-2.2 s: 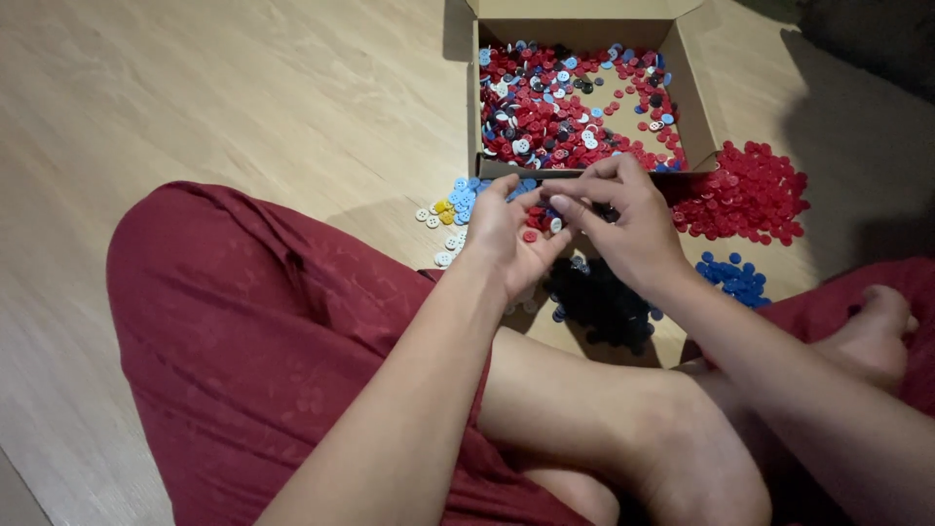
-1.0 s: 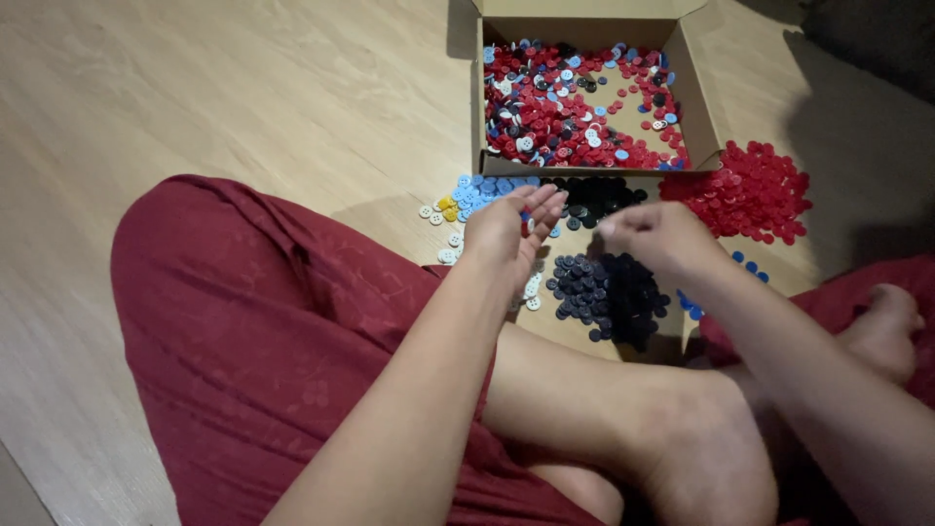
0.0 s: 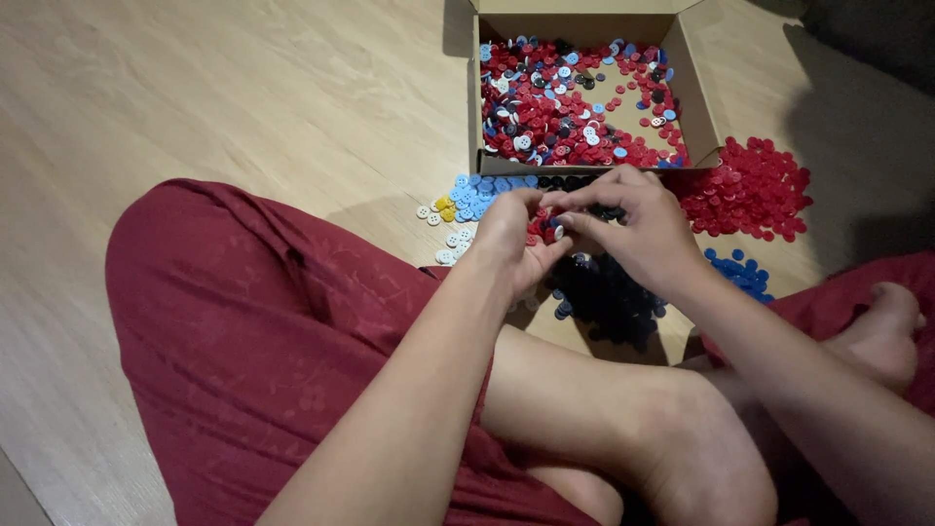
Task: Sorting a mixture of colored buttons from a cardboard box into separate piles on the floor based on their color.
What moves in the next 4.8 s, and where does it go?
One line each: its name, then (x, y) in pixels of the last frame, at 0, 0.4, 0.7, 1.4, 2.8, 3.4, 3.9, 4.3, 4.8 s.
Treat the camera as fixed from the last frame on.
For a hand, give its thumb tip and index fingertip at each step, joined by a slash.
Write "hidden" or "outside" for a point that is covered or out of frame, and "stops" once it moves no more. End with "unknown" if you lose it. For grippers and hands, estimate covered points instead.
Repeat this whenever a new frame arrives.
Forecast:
blue button: (554, 222) (550, 230) (553, 230) hidden hidden hidden (578, 216) (577, 210) hidden
left hand: (538, 199)/(569, 196) (547, 197)/(569, 203) (551, 194)/(581, 199) (547, 192)/(556, 204) (558, 188)/(592, 195) (557, 190)/(579, 200) (578, 204)/(583, 194) (570, 186)/(580, 190) (540, 176)/(560, 187)
right hand: (566, 220)/(563, 198) (635, 157)/(626, 169) (730, 179)/(807, 225) (782, 193)/(755, 181) (647, 146)/(626, 146) (608, 163)/(605, 162) (717, 176)/(732, 183) (737, 187)/(728, 167) (560, 194)/(556, 187)

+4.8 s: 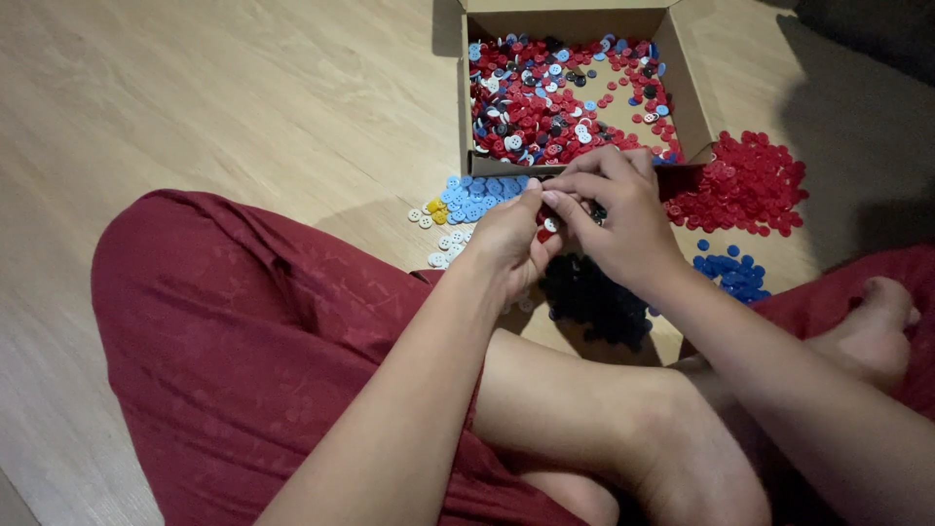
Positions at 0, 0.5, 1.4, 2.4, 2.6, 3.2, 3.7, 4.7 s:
handful of mixed buttons: (545, 229) (543, 225) (538, 227) (504, 220) (503, 220) (521, 221) (526, 223) (529, 222)
white button: (551, 225) (552, 226) (551, 219) (512, 213) (512, 213) (536, 218) (544, 220) (549, 219)
blue button: hidden hidden (561, 210) (519, 203) (520, 201) hidden hidden hidden
left hand: (532, 178)/(552, 187) (539, 179)/(566, 187) (549, 199)/(557, 191) (495, 189)/(512, 178) (496, 189)/(514, 181) (523, 197)/(536, 188) stops
right hand: (551, 196)/(547, 189) (555, 197)/(552, 191) (659, 143)/(661, 156) (589, 243)/(586, 249) (592, 249)/(589, 254) (553, 215)/(552, 199) (561, 204)/(547, 191) (559, 204)/(552, 198)

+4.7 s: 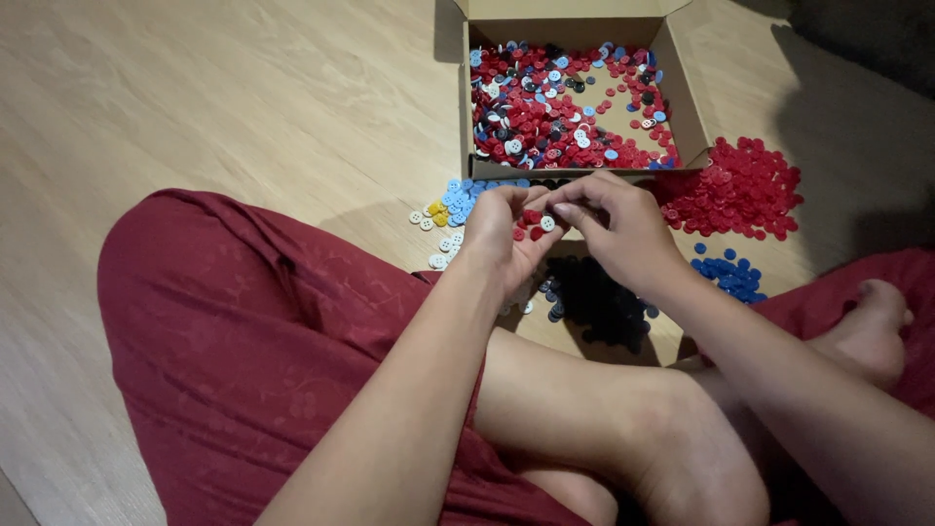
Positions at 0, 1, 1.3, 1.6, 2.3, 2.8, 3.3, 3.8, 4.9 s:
white button: (548, 222) (528, 223) (531, 224) (534, 225) (541, 227) hidden hidden hidden (570, 190)
left hand: (524, 195)/(542, 195) (520, 189)/(537, 184) (528, 198)/(545, 184) (527, 198)/(546, 187) (536, 210)/(551, 200) (549, 219)/(553, 204) (559, 197)/(555, 192) (564, 186)/(550, 186) (539, 185)/(544, 186)
right hand: (558, 207)/(551, 201) (631, 221)/(626, 206) (667, 264)/(675, 255) (676, 265)/(695, 238) (556, 233)/(553, 217) (564, 227)/(562, 216) (569, 216)/(571, 208) (563, 208)/(561, 202) (581, 193)/(573, 194)

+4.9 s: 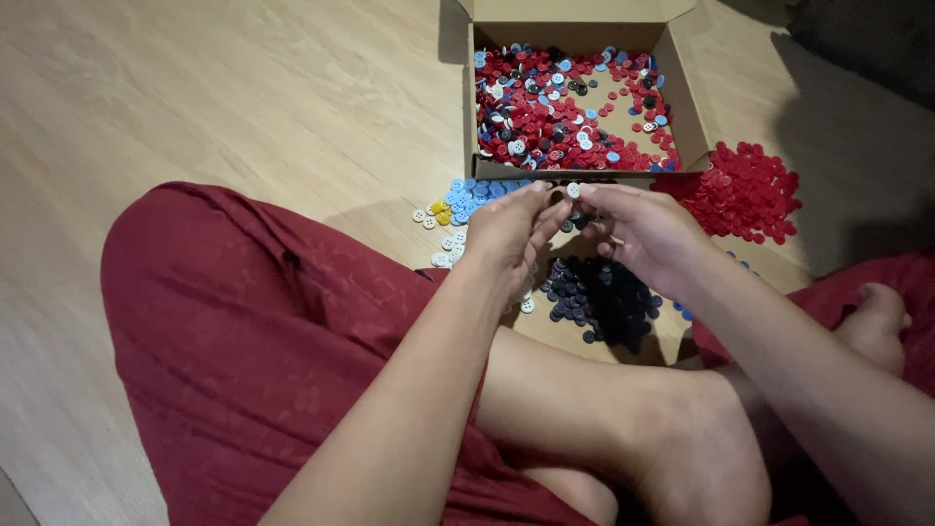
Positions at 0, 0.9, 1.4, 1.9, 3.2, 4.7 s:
left hand: (541, 185)/(546, 187) (476, 192)/(473, 181) (486, 195)/(480, 185) (546, 200)/(539, 189) (513, 190)/(536, 190) (531, 214)/(532, 204)
right hand: (583, 194)/(575, 195) (518, 272)/(520, 267) (518, 273)/(514, 267) (555, 197)/(543, 185) (641, 196)/(643, 188) (558, 211)/(553, 198)

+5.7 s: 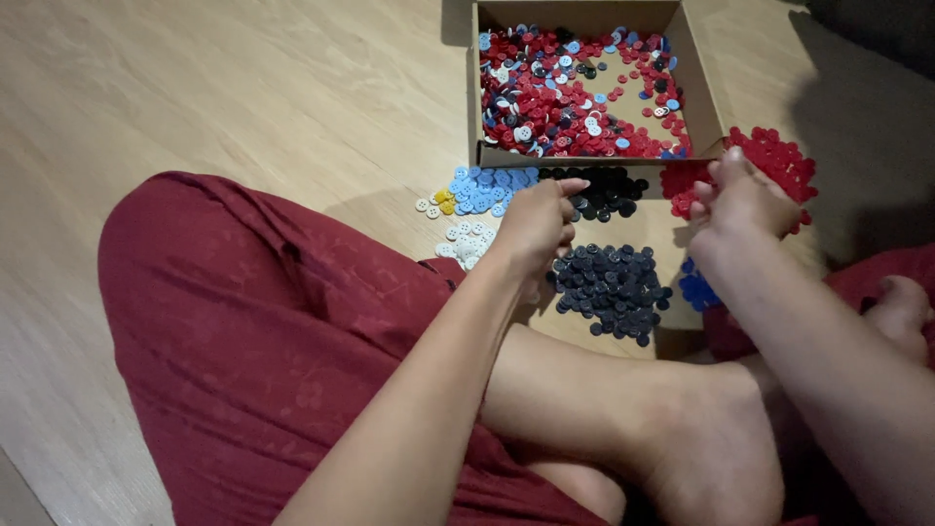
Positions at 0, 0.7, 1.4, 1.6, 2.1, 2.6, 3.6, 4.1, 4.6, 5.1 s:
left hand: (556, 194)/(588, 183) (584, 166)/(584, 192) (563, 151)/(561, 178) (556, 155)/(562, 183) (530, 194)/(544, 165) (559, 166)/(574, 175) (560, 148)/(572, 191) (567, 166)/(569, 188) (563, 175)/(566, 192) (569, 181)/(563, 197)
right hand: (731, 155)/(725, 161) (740, 173)/(743, 161) (565, 173)/(559, 150) (567, 177)/(567, 156) (761, 156)/(758, 176) (740, 199)/(733, 180) (568, 181)/(577, 158) (566, 185)/(573, 152) (571, 192)/(567, 154) (576, 196)/(573, 167)

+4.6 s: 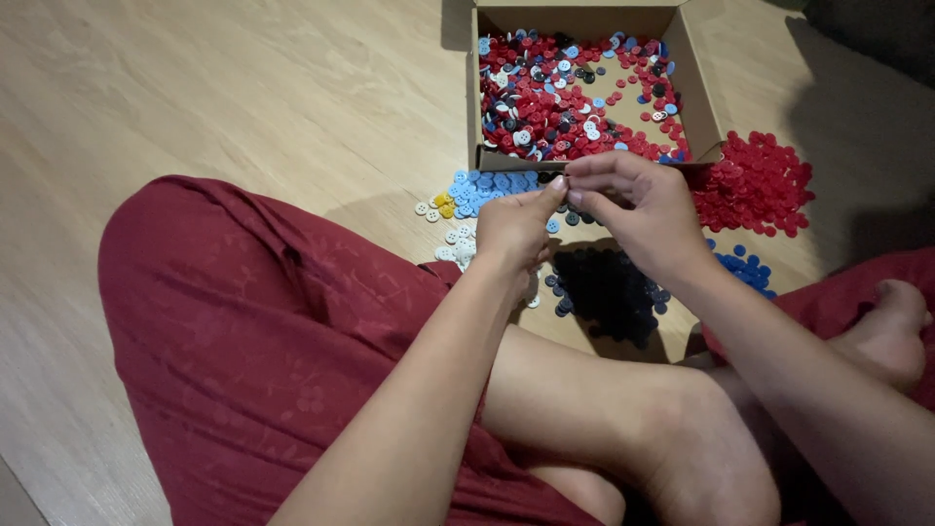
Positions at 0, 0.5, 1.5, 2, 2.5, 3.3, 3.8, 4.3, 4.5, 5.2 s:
left hand: (563, 178)/(566, 195) (568, 184)/(562, 200) (562, 191)/(563, 205) (565, 190)/(559, 203) (560, 180)/(578, 206) (570, 196)/(575, 218) (562, 197)/(566, 217) (538, 164)/(557, 195) (536, 166)/(559, 195) (547, 177)/(566, 194)
right hand: (570, 195)/(566, 157) (576, 199)/(572, 170) (573, 202)/(578, 184) (574, 202)/(590, 194) (574, 192)/(587, 159) (572, 208)/(584, 178) (567, 206)/(571, 198) (717, 169)/(728, 164) (731, 184)/(731, 175) (731, 177)/(745, 145)

